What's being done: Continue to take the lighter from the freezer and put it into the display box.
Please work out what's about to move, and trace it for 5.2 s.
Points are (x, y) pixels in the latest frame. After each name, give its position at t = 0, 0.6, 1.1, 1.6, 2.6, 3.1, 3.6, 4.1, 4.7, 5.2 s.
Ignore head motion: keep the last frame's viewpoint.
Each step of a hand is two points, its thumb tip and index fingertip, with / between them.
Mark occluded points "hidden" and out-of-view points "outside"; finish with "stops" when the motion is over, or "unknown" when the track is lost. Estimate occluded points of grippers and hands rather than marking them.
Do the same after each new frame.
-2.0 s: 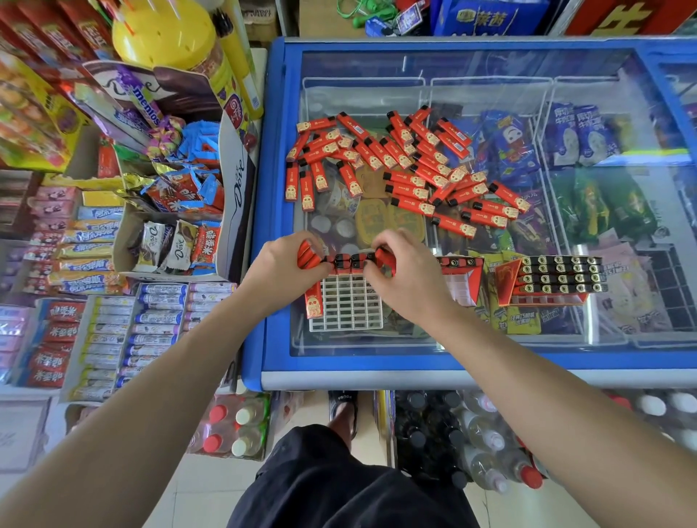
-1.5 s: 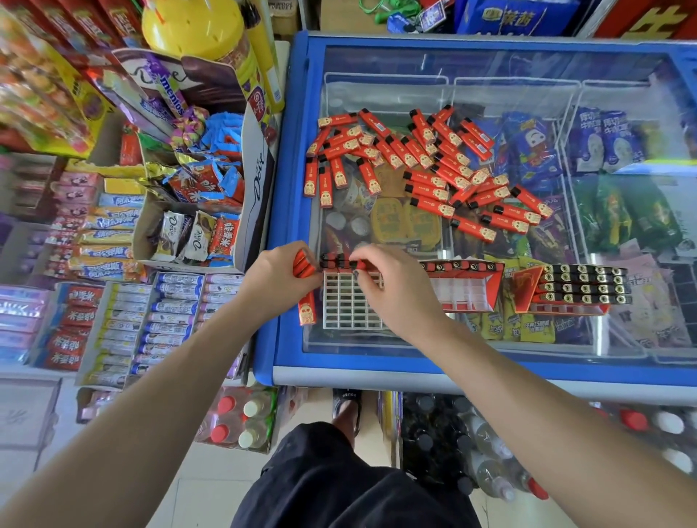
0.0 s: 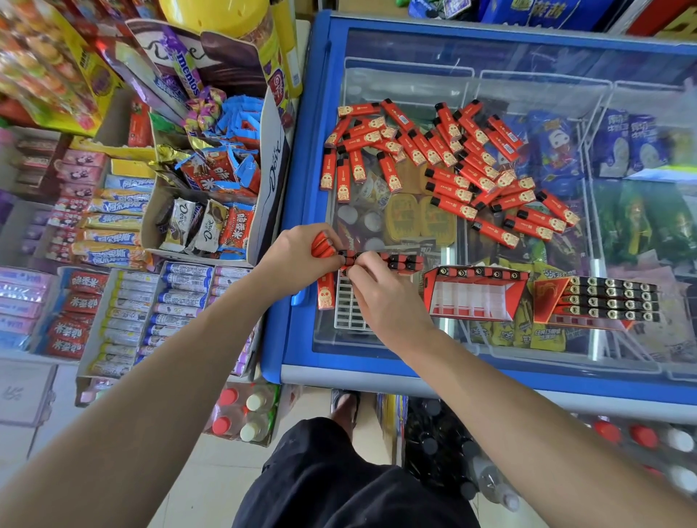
bunch of red lighters: (323, 246) (323, 244) (336, 225) (326, 224) (322, 247) (335, 219) (349, 233) (347, 247) stops
red lighter: (326, 291) (326, 290) (348, 272) (374, 267) (361, 264) hidden hidden hidden hidden hidden
red lighter: hidden hidden hidden hidden hidden (343, 263) (402, 250) (388, 278) (382, 272) (377, 266)
left hand: (344, 260)/(339, 251) (345, 257)/(338, 251) (360, 234)/(351, 229) (353, 228)/(342, 231) (352, 250)/(329, 254) (368, 216)/(353, 233) (376, 233)/(358, 247) (366, 264)/(354, 249) stops
right hand: (360, 278)/(358, 282) (358, 278)/(353, 276) (358, 254)/(359, 246) (379, 268)/(374, 234) (370, 279)/(367, 275) (369, 273)/(347, 248) (405, 253)/(402, 244) (397, 279)/(399, 261) (396, 279)/(394, 272) (394, 283)/(386, 280)

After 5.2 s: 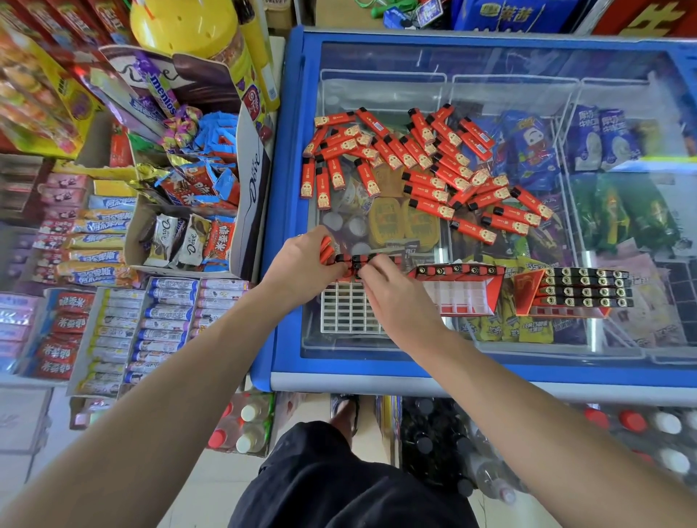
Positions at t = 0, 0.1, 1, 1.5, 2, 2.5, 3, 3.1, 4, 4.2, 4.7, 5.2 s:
bunch of red lighters: (327, 250) (327, 250) (341, 241) (349, 221) hidden hidden hidden hidden hidden hidden hidden hidden
red lighter: hidden hidden hidden (361, 259) (373, 256) (390, 274) (376, 272) (378, 270) hidden hidden hidden hidden
red lighter: hidden hidden hidden hidden (342, 221) (340, 249) (340, 255) (344, 260) (391, 244) (391, 244) (414, 267) (394, 269)
left hand: (348, 264)/(332, 251) (348, 264)/(333, 250) (359, 243)/(346, 242) (374, 214)/(362, 230) (369, 217)/(358, 233) (352, 267)/(342, 260) (351, 268)/(344, 259) (354, 271)/(344, 257) (374, 221)/(377, 227) (373, 226)/(374, 229) (370, 261)/(369, 248) (373, 269)/(372, 256)
right hand: (376, 285)/(367, 282) (376, 287)/(367, 283) (373, 280)/(368, 270) (357, 293)/(364, 256) (375, 278)/(381, 261) (402, 275)/(396, 263) (394, 286)/(387, 280) (393, 285)/(388, 287) (393, 272)/(403, 245) (396, 269)/(403, 247) (432, 266)/(427, 251) (404, 282)/(399, 273)

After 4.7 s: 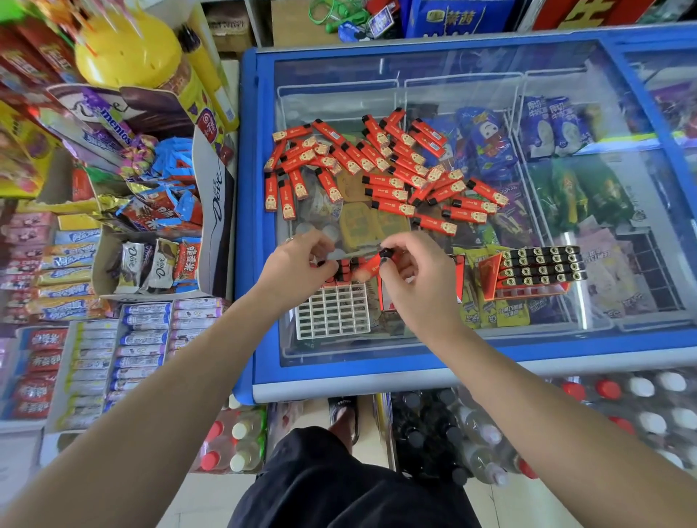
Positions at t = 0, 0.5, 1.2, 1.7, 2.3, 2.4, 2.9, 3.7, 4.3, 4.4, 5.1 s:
red lighter: (372, 265) (359, 269) (358, 270) hidden hidden hidden hidden hidden hidden hidden hidden
bunch of red lighters: hidden hidden hidden (398, 196) (398, 196) (398, 196) (406, 209) (410, 181) (351, 181) (333, 195) (259, 277)
bunch of red lighters: hidden hidden hidden (469, 205) (461, 208) (460, 208) (455, 209) (467, 190) (408, 207) (397, 219) (323, 288)
left hand: (334, 264)/(332, 252) (339, 271)/(337, 259) (339, 269)/(336, 261) (364, 232)/(365, 217) (391, 220)/(388, 175) (394, 222)/(387, 176) (400, 236)/(393, 186) (401, 196)/(396, 183) (378, 208)/(372, 196) (361, 223)/(357, 210) (283, 281)/(268, 283)
right hand: (389, 261)/(382, 247) (370, 280)/(364, 272) (374, 288)/(365, 285) (407, 225)/(400, 211) (431, 224)/(426, 204) (428, 222)/(422, 204) (458, 223)/(461, 196) (455, 198)/(469, 198) (381, 190)/(384, 166) (370, 202)/(370, 180) (317, 291)/(314, 281)

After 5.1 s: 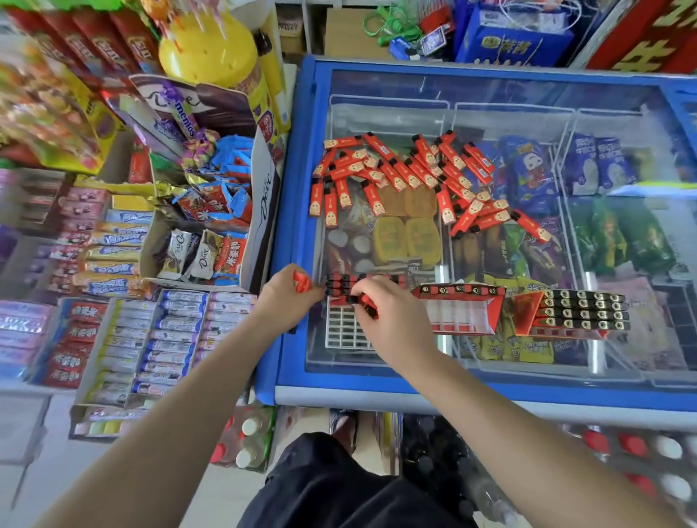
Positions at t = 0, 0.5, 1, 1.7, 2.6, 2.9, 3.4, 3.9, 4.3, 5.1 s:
bunch of red lighters: (302, 282) (306, 279) (305, 281) (307, 279) (324, 282) (319, 282) (309, 281) (316, 284) (321, 284) (322, 286)
bunch of red lighters: (367, 304) (347, 308) (345, 310) (373, 307) (408, 302) (410, 287) (391, 303) hidden hidden hidden
red lighter: hidden hidden hidden hidden (371, 289) (370, 289) (362, 302) (352, 297) (357, 297) hidden
left hand: (321, 288)/(306, 288) (331, 283)/(316, 282) (331, 284)/(314, 286) (335, 283)/(315, 280) (355, 293)/(351, 291) (349, 286)/(348, 294) (336, 286)/(316, 286) (339, 289)/(322, 288) (354, 292)/(326, 287) (349, 290)/(324, 288)
right hand: (356, 304)/(355, 294) (355, 310)/(350, 302) (349, 308)/(351, 301) (360, 275)/(364, 289) (387, 290)/(373, 269) (383, 300)/(376, 283) (372, 300)/(368, 288) (373, 317)/(363, 299) (364, 311)/(362, 301) (399, 293)/(385, 278)

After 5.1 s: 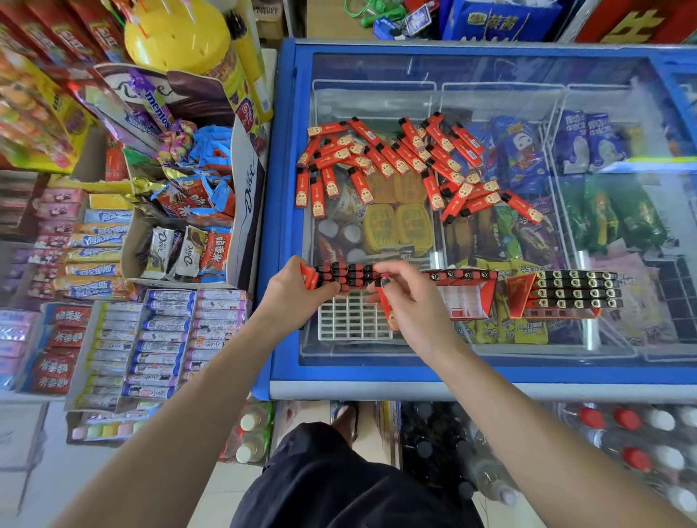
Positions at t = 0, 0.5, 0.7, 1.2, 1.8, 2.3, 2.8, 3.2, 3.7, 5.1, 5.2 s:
bunch of red lighters: (310, 278) (308, 277) (309, 278) (309, 278) (307, 277) (332, 258) (351, 260) (343, 262) (340, 268) hidden hidden
red lighter: (387, 305) (360, 293) (355, 294) (355, 289) (352, 288) hidden hidden hidden hidden hidden hidden
red lighter: hidden hidden hidden hidden hidden (339, 289) (355, 285) (401, 276) (372, 289) hidden hidden
red lighter: hidden hidden hidden hidden hidden hidden hidden hidden hidden (391, 265) (402, 274)
left hand: (339, 280)/(313, 280) (338, 282)/(311, 283) (338, 282)/(312, 283) (339, 283)/(312, 283) (338, 282)/(311, 280) (354, 241)/(352, 258) (370, 242)/(370, 261) (368, 261)/(352, 267) (358, 278)/(345, 265) (369, 241)/(361, 260) (372, 252)/(357, 261)
right hand: (389, 281)/(375, 267) (369, 301)/(362, 291) (370, 304)/(361, 294) (369, 299)/(361, 289) (364, 306)/(354, 290) (379, 283)/(376, 268) (364, 307)/(357, 286) (414, 276)/(410, 261) (383, 298)/(378, 289) (404, 278)/(407, 265) (418, 278)/(418, 266)

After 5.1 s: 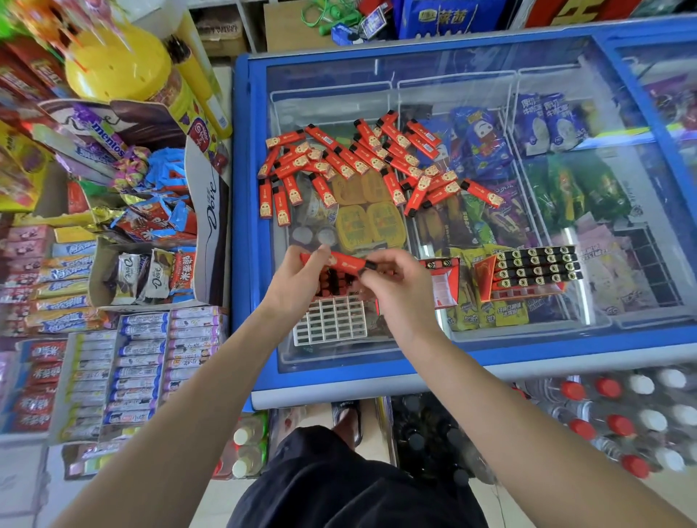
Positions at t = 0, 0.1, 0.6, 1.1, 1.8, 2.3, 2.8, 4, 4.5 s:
red lighter: (350, 263) (360, 271) (357, 291) (353, 286) hidden hidden hidden hidden hidden
red lighter: (306, 258) (309, 261) (311, 266) (312, 265) (325, 256) (300, 288) (300, 306) (292, 297) hidden
left hand: (326, 243)/(323, 263) (331, 253)/(318, 264) (334, 287)/(313, 270) (338, 276)/(319, 267) (316, 244)/(321, 247) (279, 258)/(283, 255) (288, 274)/(289, 271) (290, 279)/(290, 273) (279, 232)/(277, 237)
right hand: (363, 275)/(364, 262) (376, 273)/(374, 261) (369, 296)/(364, 287) (365, 291)/(362, 291) (347, 273)/(345, 262) (320, 295)/(311, 288) (302, 309)/(301, 303) (304, 320)/(298, 307) (295, 289)/(296, 287)

